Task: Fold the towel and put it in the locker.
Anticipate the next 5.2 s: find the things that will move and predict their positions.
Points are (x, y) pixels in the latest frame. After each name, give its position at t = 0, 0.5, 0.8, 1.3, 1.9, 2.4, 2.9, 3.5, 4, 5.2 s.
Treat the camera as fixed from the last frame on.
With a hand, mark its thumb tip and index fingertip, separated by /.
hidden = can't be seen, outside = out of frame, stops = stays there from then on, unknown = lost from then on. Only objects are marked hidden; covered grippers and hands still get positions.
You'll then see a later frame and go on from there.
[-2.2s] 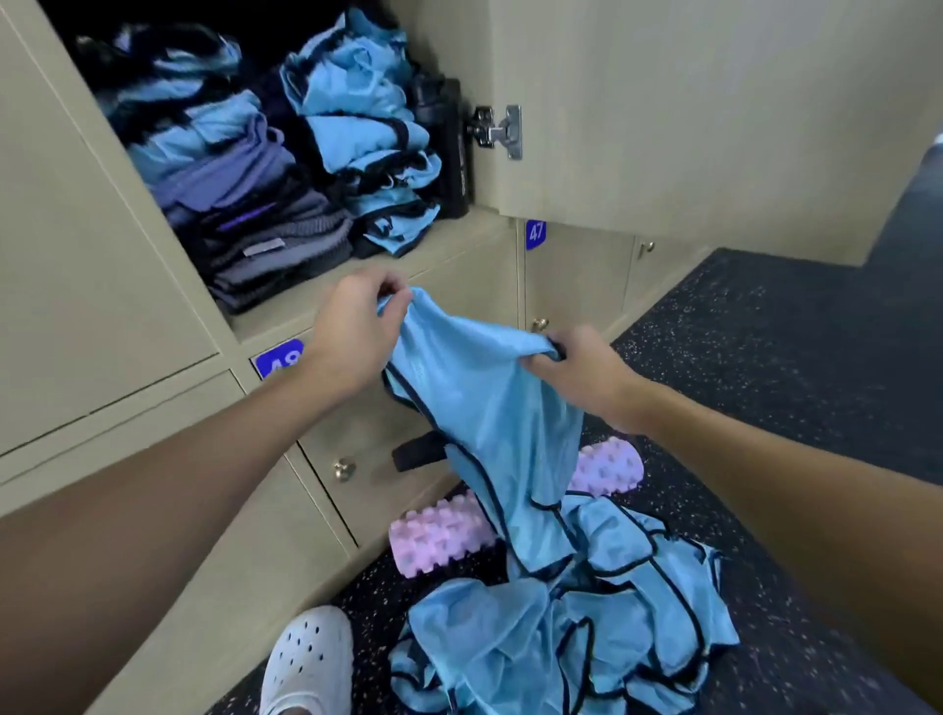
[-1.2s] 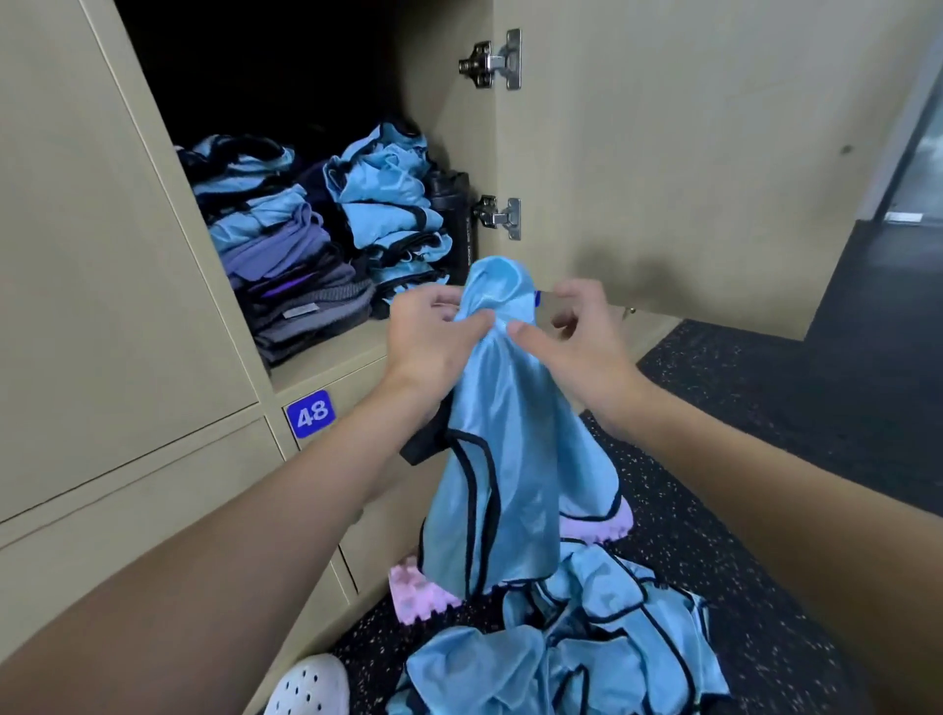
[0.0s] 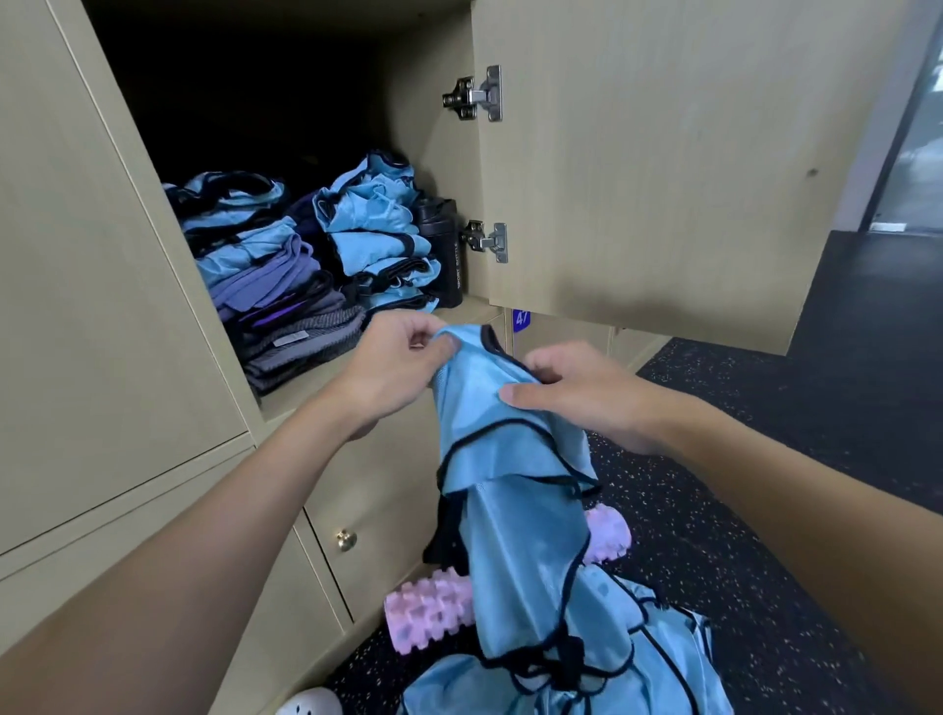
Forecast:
light blue vest with black trim: (516, 486) (536, 505) (538, 503) (507, 475) (493, 478) (487, 509) (481, 508) (489, 521) (487, 513) (505, 514)
left hand: (451, 339)/(458, 357) (551, 421)/(537, 339) (515, 371)/(533, 360) (482, 304)/(467, 341) (455, 302)/(449, 277) (466, 323)/(490, 330) (483, 334)/(477, 340) (517, 380)/(503, 384) (486, 338)/(464, 347) (509, 349)/(514, 331)
right hand: (499, 395)/(512, 401) (511, 363)/(518, 370) (522, 356)/(517, 338) (507, 338)/(498, 343) (510, 356)/(497, 331) (516, 361)/(513, 343) (512, 372)/(494, 355) (511, 355)/(504, 365) (509, 366)/(528, 374) (551, 319)/(554, 328)

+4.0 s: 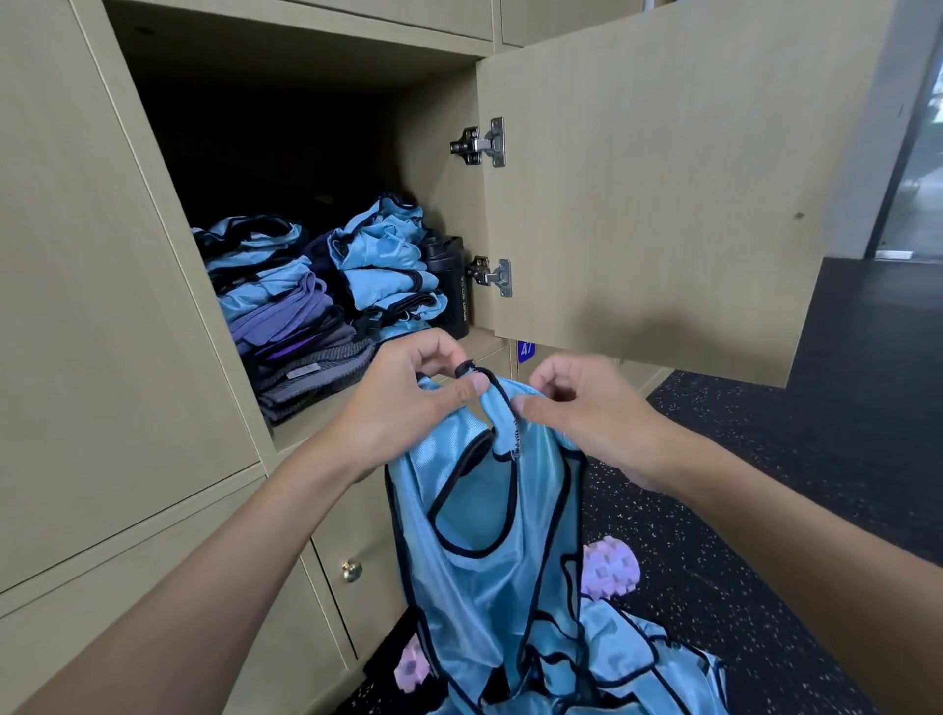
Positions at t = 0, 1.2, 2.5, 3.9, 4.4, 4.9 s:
light blue vest with black trim: (489, 545) (507, 547) (498, 544) (510, 544) (516, 538) (530, 515)
left hand: (488, 375)/(468, 384) (510, 386)/(514, 369) (517, 397)/(503, 410) (536, 407)/(556, 417) (534, 385)/(541, 397) (453, 310)/(481, 313)
right hand: (510, 401)/(528, 409) (550, 357)/(553, 366) (537, 412)/(553, 425) (555, 412)/(546, 416) (572, 401)/(574, 415) (527, 389)/(521, 402)

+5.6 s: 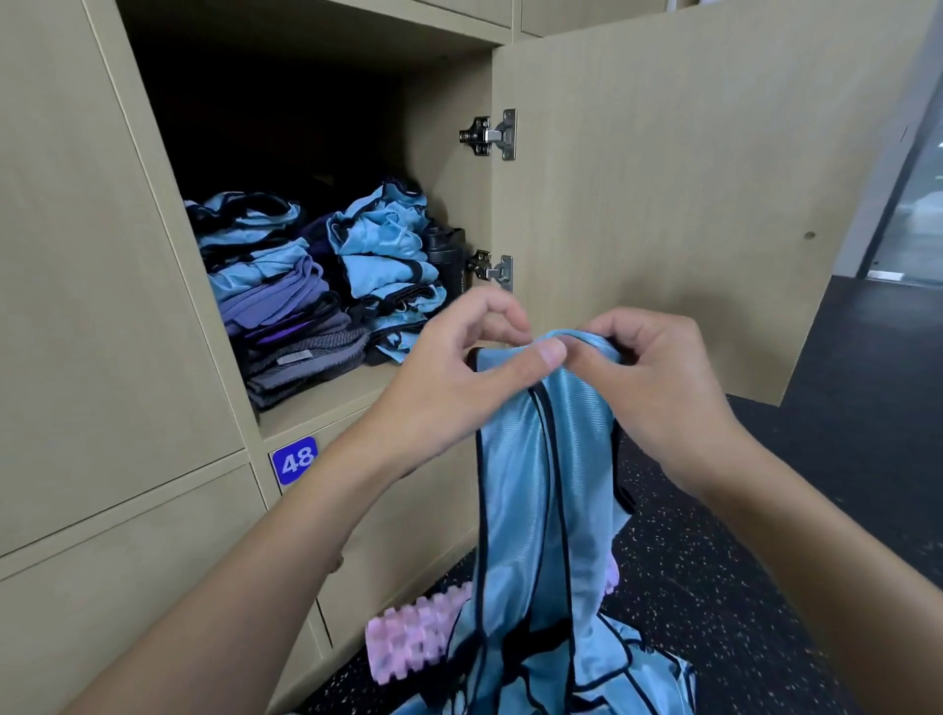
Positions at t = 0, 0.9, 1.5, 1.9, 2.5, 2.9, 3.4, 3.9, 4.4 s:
light blue vest with black trim: (542, 516) (546, 485) (571, 468) (544, 499) (554, 508) (546, 521) (488, 518) (560, 503) (497, 521)
left hand: (562, 346)/(530, 340) (487, 323)/(491, 305) (498, 299)/(453, 238) (525, 362)/(476, 258) (534, 393)/(486, 279) (542, 388)/(511, 276) (510, 365)/(497, 287) (518, 350)/(511, 332) (483, 334)/(469, 320)
right hand: (551, 338)/(558, 361) (566, 321)/(591, 320) (553, 368)/(592, 254) (583, 331)/(636, 242) (584, 346)/(639, 235) (582, 370)/(632, 263) (574, 402)/(605, 285) (536, 432)/(588, 316) (517, 418)/(568, 279)

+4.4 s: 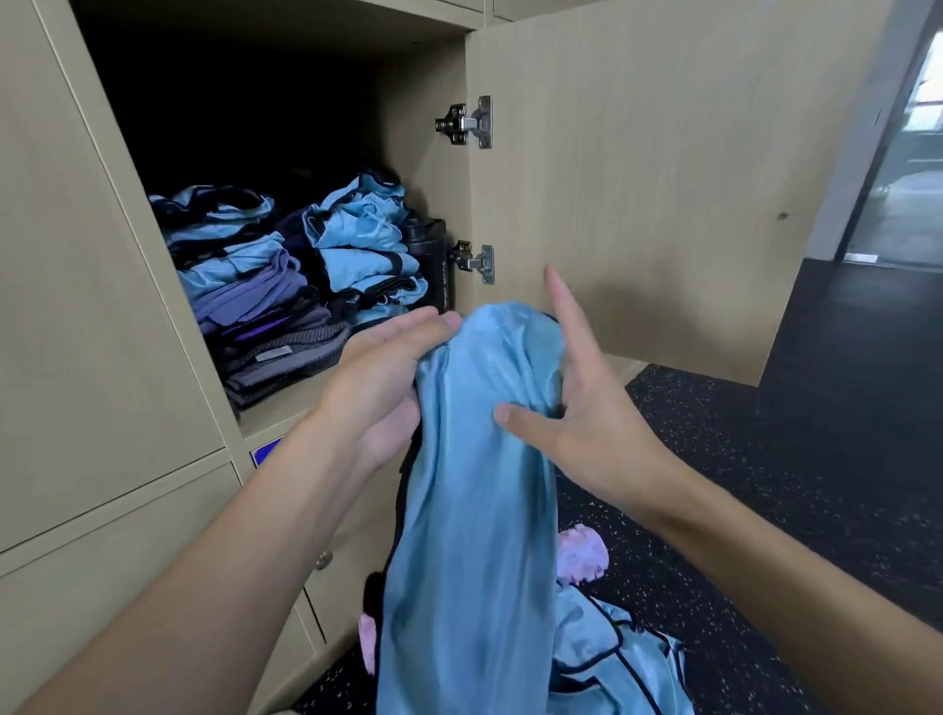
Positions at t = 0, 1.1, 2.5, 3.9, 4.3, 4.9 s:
light blue vest with black trim: (479, 509) (518, 502) (525, 491) (525, 523) (495, 506) (522, 492)
left hand: (460, 322)/(447, 309) (479, 342)/(410, 277) (469, 396)/(466, 388) (531, 431)/(510, 394) (463, 334)/(437, 314) (537, 433)/(505, 332)
right hand: (496, 405)/(543, 264) (535, 384)/(602, 270) (562, 407)/(554, 375) (534, 379)/(537, 358) (487, 450)/(504, 342) (523, 385)/(528, 341)

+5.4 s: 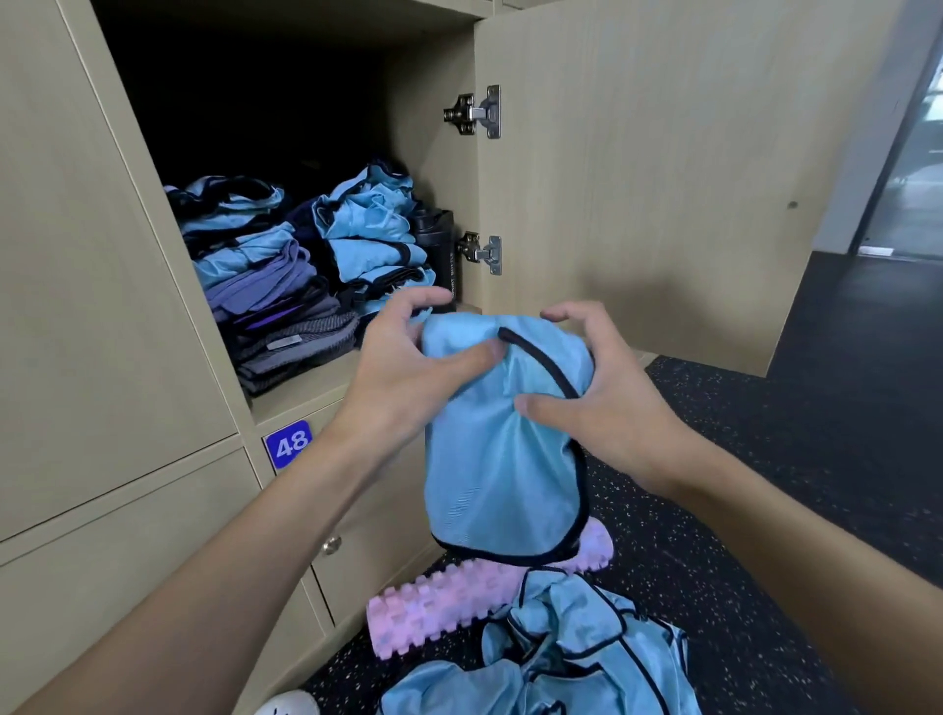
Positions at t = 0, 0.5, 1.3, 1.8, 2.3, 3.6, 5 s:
light blue vest with black trim: (504, 435) (504, 379) (502, 387) (424, 288) (378, 173) (358, 214) hidden
left hand: (506, 349)/(461, 297) (512, 367)/(423, 263) (483, 413)/(470, 321) (401, 297)/(381, 259) (368, 162)/(332, 138) (356, 209)/(333, 183) (521, 551)/(517, 544)
right hand: (513, 401)/(536, 318) (504, 399)/(563, 254) (510, 408)/(497, 347) (426, 312)/(437, 242) (394, 162)/(404, 111) (365, 212)/(364, 185) (567, 550)/(567, 543)

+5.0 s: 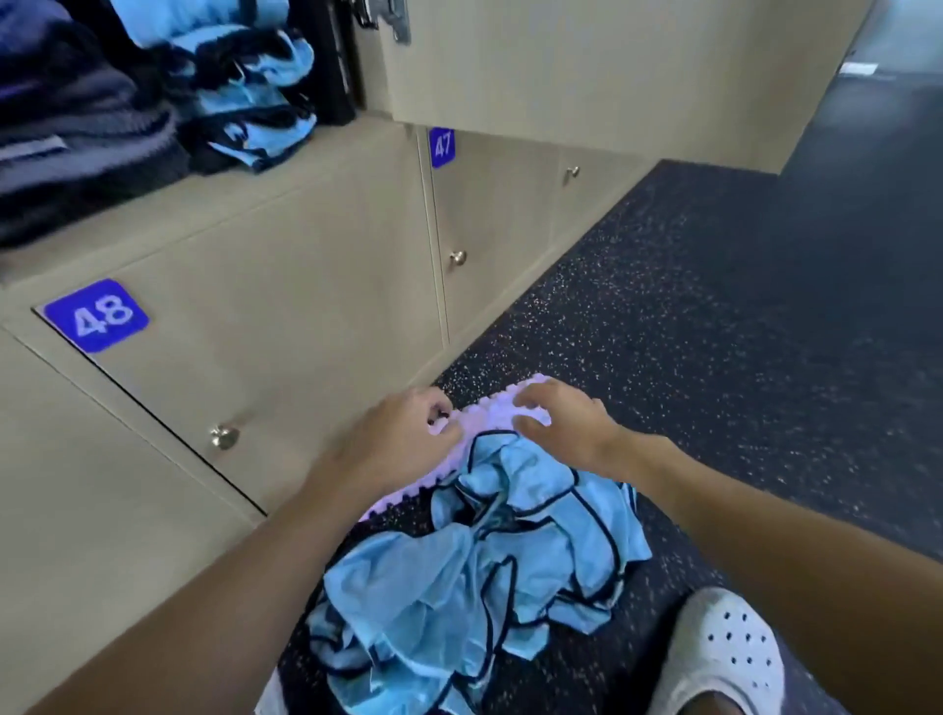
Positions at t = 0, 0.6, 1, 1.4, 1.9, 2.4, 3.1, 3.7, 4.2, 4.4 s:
light blue vest with black trim: (548, 519) (548, 519) (581, 500) (596, 503) (544, 530) outside stops
light blue vest with black trim: (408, 607) (408, 607) (408, 607) (408, 607) (408, 607) (421, 638) (359, 652) hidden hidden hidden
left hand: (459, 423)/(455, 415) (497, 540)/(491, 511) (539, 521)/(542, 496) (504, 472)/(508, 474) (404, 409)/(409, 403) (414, 612)/(405, 574) (387, 487)/(395, 478) (389, 281)/(367, 190) (287, 97)/(242, 60) (262, 109)/(228, 65)
right hand: (515, 415)/(516, 406) (569, 526)/(578, 487) (599, 562)/(602, 535) (625, 543)/(615, 521) (612, 465)/(608, 442) (476, 571)/(485, 568) (395, 532)/(403, 495) (394, 190)/(420, 218) (418, 362)/(426, 280) (482, 276)/(480, 299)

